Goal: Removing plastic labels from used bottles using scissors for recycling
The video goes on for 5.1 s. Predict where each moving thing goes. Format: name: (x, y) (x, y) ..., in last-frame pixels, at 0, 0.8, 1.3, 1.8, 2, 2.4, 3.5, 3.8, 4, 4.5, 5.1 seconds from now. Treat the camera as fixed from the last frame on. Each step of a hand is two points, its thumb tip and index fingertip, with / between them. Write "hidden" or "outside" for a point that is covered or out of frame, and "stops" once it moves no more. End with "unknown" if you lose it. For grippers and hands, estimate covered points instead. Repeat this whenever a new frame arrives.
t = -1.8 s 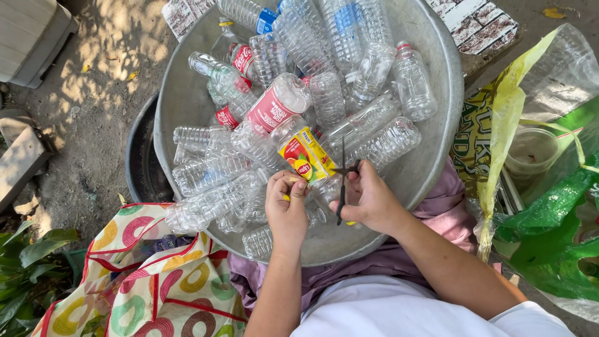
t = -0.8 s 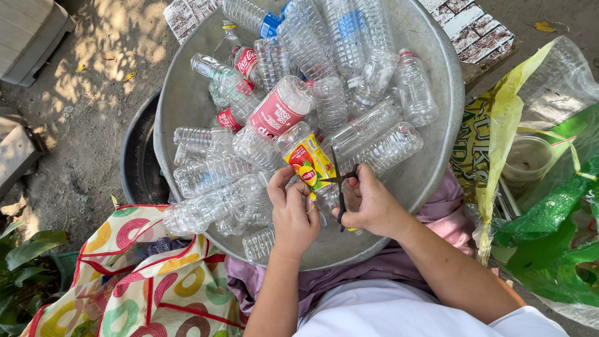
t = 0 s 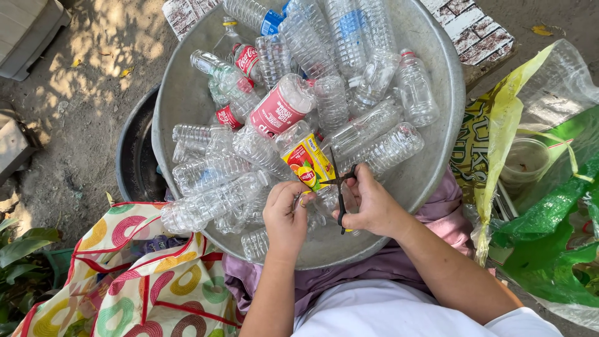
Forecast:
black scissors: (338, 181) (330, 187) (325, 190) (323, 197) (321, 199) (324, 191) (320, 203) (321, 198) (322, 198) (322, 204) (323, 207)
left hand: (314, 191)/(309, 192) (318, 190)/(320, 186) (320, 186)/(313, 187) (315, 190)/(311, 185) (312, 194)/(305, 188) (309, 192)/(302, 181) (298, 184)/(303, 189) (310, 192)/(299, 183) (313, 193)/(301, 184) (306, 187)/(304, 190) (290, 183)/(293, 191)
right hand: (337, 217)/(352, 183) (338, 221)/(348, 182) (336, 225)/(345, 183) (338, 224)/(341, 182) (338, 224)/(341, 181) (339, 223)/(343, 178) (339, 226)/(340, 182) (339, 225)/(341, 180) (340, 226)/(342, 180) (341, 229)/(341, 187) (343, 231)/(339, 186)

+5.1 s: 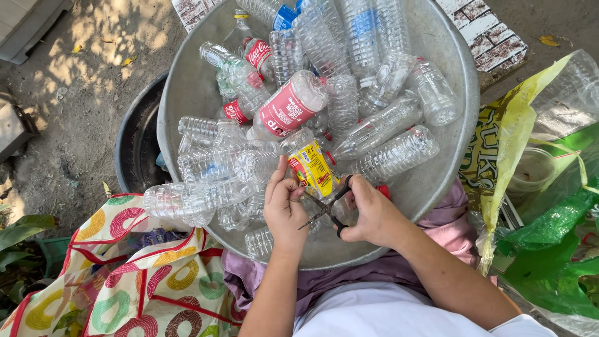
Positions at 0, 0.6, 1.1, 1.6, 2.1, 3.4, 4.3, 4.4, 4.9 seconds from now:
black scissors: (327, 208) (346, 192) (354, 179) (356, 175) (376, 169) (355, 170) (358, 176) (358, 176) (363, 165)
clear Lipton bottle with yellow neck ring: (320, 178) (321, 178) (340, 183) (336, 185) (346, 180) (321, 181) stops
yellow Lipton label: (314, 169) (314, 163) (333, 167) (330, 169) (338, 160) (314, 162) (312, 168) (312, 168) (307, 170)
left hand: (297, 182)/(299, 190) (317, 183)/(308, 188) (333, 185)/(328, 194) (311, 173)/(311, 183) (319, 164)/(311, 163) (316, 165)/(308, 170) (301, 181)/(297, 182) (298, 181)/(296, 182) (279, 171)/(287, 178)
right hand: (346, 233)/(344, 188) (343, 225)/(358, 190) (337, 216)/(367, 183) (335, 215)/(360, 184) (355, 203)/(368, 174) (322, 199)/(345, 176) (335, 207)/(350, 183) (334, 207)/(349, 180) (337, 199)/(356, 180)

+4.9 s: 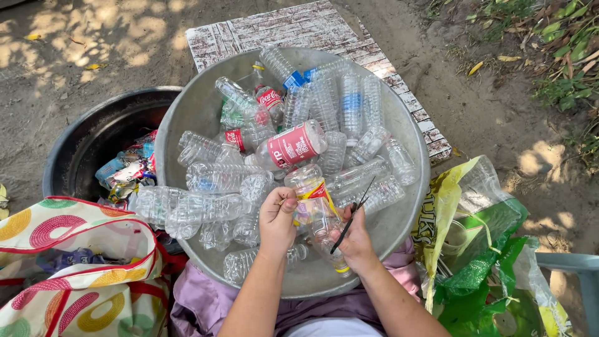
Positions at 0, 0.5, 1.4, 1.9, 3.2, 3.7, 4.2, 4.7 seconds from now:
black scissors: (358, 204) (373, 194) (342, 205) (360, 199) (359, 199) (374, 184) (354, 201) (352, 200)
clear Lipton bottle with yellow neck ring: (321, 215) (336, 213) (317, 210) (326, 218) (329, 219) (341, 225) (321, 209) (326, 217)
yellow Lipton label: (310, 200) (306, 191) (310, 196) (289, 188) (289, 191) (281, 185) (289, 210) (273, 199)
left hand: (288, 196)/(292, 205) (289, 188)/(291, 182) (304, 214)/(305, 204) (280, 192)/(282, 194) (299, 195)/(302, 200) (295, 190)/(298, 185) (317, 191)/(300, 200) (296, 180)/(286, 194)
right hand: (332, 231)/(348, 217) (352, 214)/(349, 207) (315, 226)/(333, 201) (338, 219)/(344, 205) (332, 212)/(351, 201) (358, 215)/(349, 192) (327, 215)/(349, 199) (332, 217)/(348, 204)

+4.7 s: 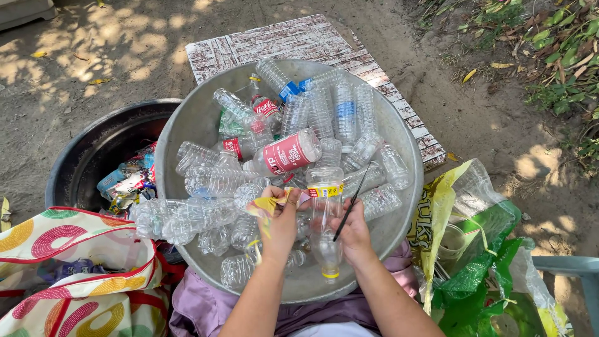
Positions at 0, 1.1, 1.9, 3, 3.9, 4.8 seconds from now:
black scissors: (352, 204) (345, 200) (348, 195) (330, 213) (354, 199) (356, 190)
clear Lipton bottle with yellow neck ring: (327, 221) (329, 232) (325, 228) (320, 205) (326, 221) (327, 219)
yellow Lipton label: (274, 203) (271, 187) (285, 229) (335, 255) (252, 206) (244, 192)
left hand: (297, 184)/(286, 198) (289, 183)/(287, 190) (298, 215)/(296, 191) (316, 204)/(320, 204) (279, 187)/(278, 188) (267, 186)/(266, 185)
right hand: (332, 221)/(348, 208) (333, 226)/(339, 212) (338, 227)/(326, 201) (344, 203)/(332, 191) (333, 218)/(353, 203) (331, 211)/(355, 198)

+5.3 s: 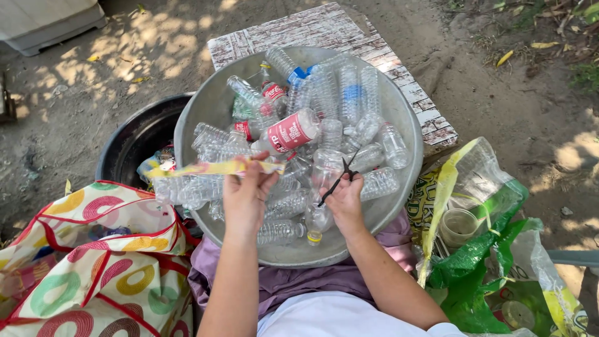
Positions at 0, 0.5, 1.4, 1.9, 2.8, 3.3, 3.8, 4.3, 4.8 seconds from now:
black scissors: (345, 169) (346, 184) (159, 95) (114, 112) (135, 113) (130, 119) (193, 108) (231, 99) (245, 97)
clear Lipton bottle with yellow neck ring: (322, 194) (308, 210) stops
yellow Lipton label: (218, 168) (289, 175) (107, 124) (108, 135) (180, 160) hidden hidden hidden hidden
left hand: (249, 161)/(245, 158) (321, 181)/(314, 158) (82, 136)/(89, 131) (109, 142)/(108, 143) (167, 166)/(172, 165) (208, 225)/(200, 223) (223, 229)/(214, 241) (220, 221)/(214, 230) (215, 221)/(211, 226)
right hand: (321, 189)/(350, 176) (309, 195)/(340, 176) (160, 127)/(176, 95) (138, 132)/(137, 116) (158, 129)/(156, 104) (152, 133)/(149, 113) (207, 128)/(201, 110) (243, 124)/(235, 104) (256, 121)/(245, 104)

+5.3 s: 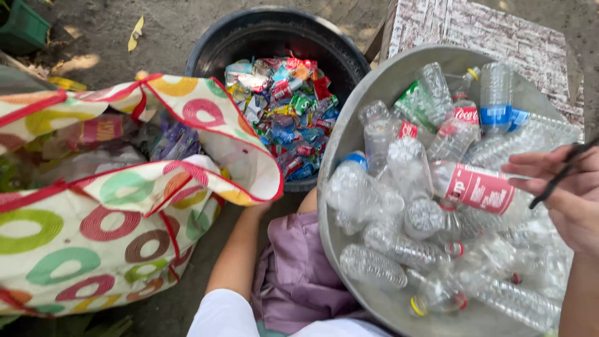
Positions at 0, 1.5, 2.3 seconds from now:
black scissors: (569, 167) outside (561, 316)
left hand: (282, 196)/(274, 190) (310, 168)/(308, 153) (289, 191)/(277, 164)
right hand: (538, 190)/(556, 159) outside (523, 311)/(554, 309)

